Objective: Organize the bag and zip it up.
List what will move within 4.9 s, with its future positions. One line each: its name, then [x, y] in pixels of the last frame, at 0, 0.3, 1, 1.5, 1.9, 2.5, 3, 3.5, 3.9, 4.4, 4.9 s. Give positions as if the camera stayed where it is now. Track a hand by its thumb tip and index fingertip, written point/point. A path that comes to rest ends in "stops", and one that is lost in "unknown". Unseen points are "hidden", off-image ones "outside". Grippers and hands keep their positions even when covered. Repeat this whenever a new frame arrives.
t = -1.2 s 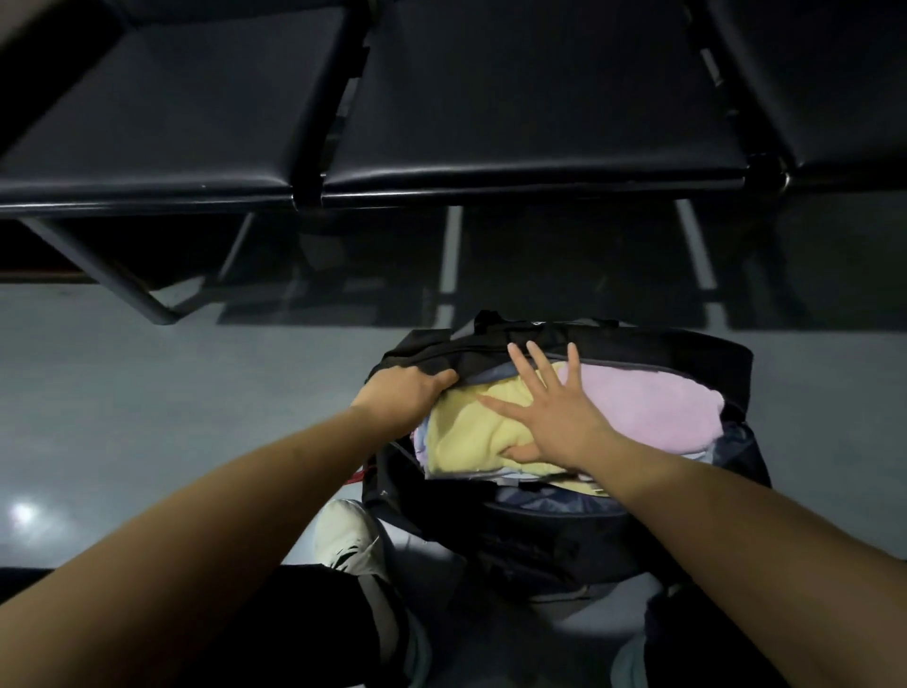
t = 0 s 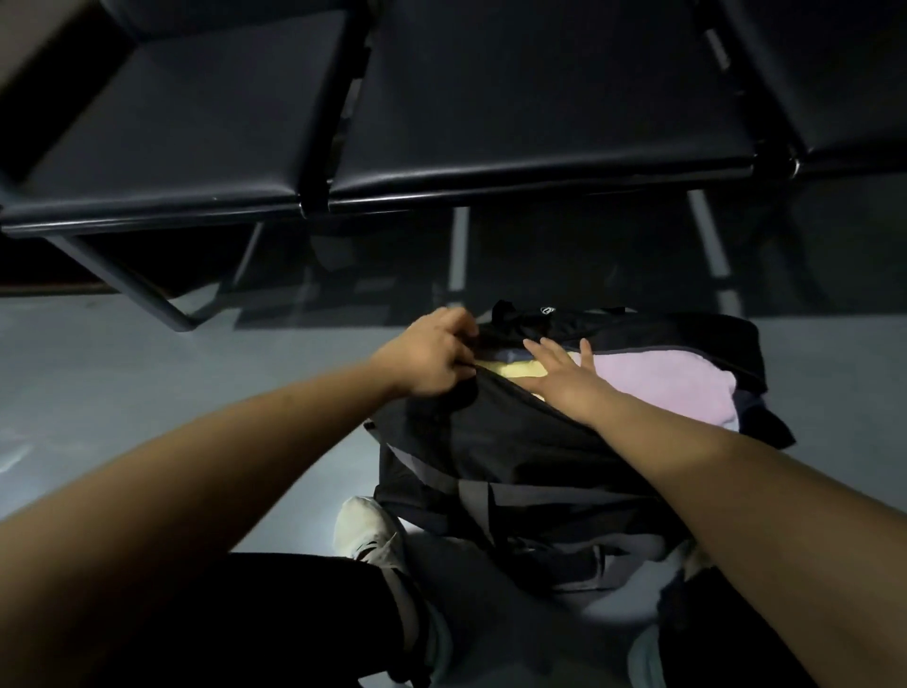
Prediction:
black duffel bag: [567, 447] [555, 442] [554, 435] [556, 436] [563, 432] [564, 427] [580, 420] [574, 429] [581, 425] [579, 431] [597, 419]
left hand: [474, 366]/[471, 367] [490, 353]/[488, 361] [482, 381]/[482, 376] [541, 400]/[534, 392] [545, 401]/[543, 399] [576, 349]/[562, 334] [614, 324]/[620, 312] [519, 371]/[519, 344] [495, 349]/[523, 325] [614, 379]/[668, 358] [746, 406]/[731, 371]
right hand: [529, 389]/[511, 367] [541, 362]/[548, 381] [586, 356]/[608, 367] [642, 403]/[670, 402] [677, 400]/[707, 397] [639, 372]/[654, 371] [650, 368]/[676, 371] [652, 382]/[679, 379] [657, 332]/[676, 335] [705, 388]/[717, 381] [814, 387]/[801, 388]

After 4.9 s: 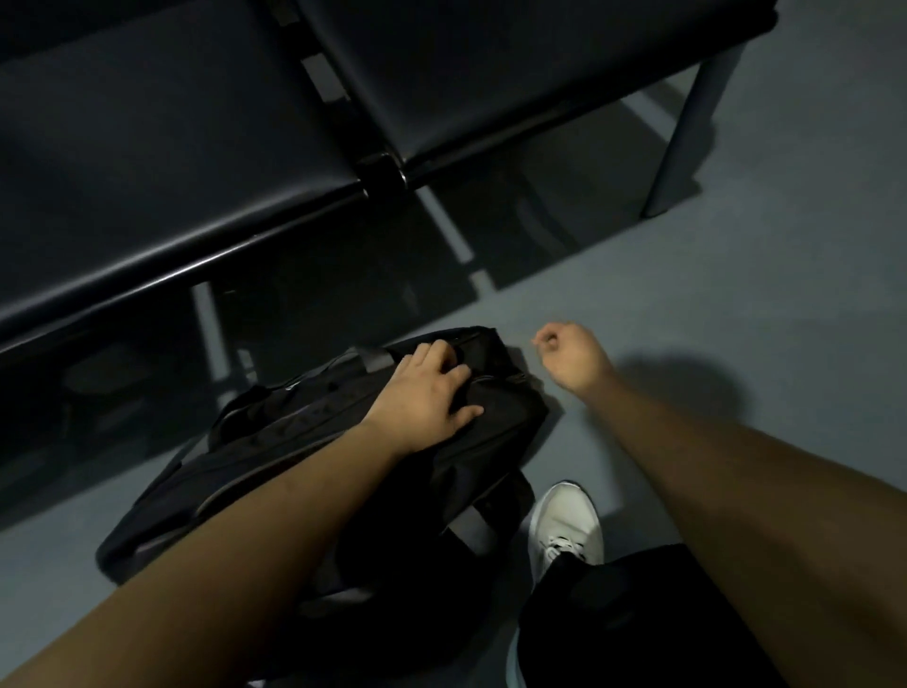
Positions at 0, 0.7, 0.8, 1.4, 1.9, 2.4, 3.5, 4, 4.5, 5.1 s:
black duffel bag: [354, 489] [342, 473] [342, 471] [353, 467] [351, 463] [372, 471] [302, 557] [287, 567] [295, 556] [294, 561]
left hand: [481, 405]/[466, 371] [486, 382]/[472, 368] [486, 383]/[470, 369] [534, 347]/[525, 345] [488, 351]/[489, 351] [446, 347]/[439, 360] [100, 534]/[85, 555] [63, 574]/[50, 603] [43, 607]/[41, 620] [4, 569]/[11, 577]
right hand: [542, 348]/[532, 354] [547, 381]/[545, 383] [552, 368]/[546, 376] [545, 342]/[546, 343] [507, 364]/[495, 347] [521, 351]/[520, 351] [391, 400]/[389, 394] [136, 535]/[147, 524] [133, 530]/[146, 513] [169, 455]/[193, 445]

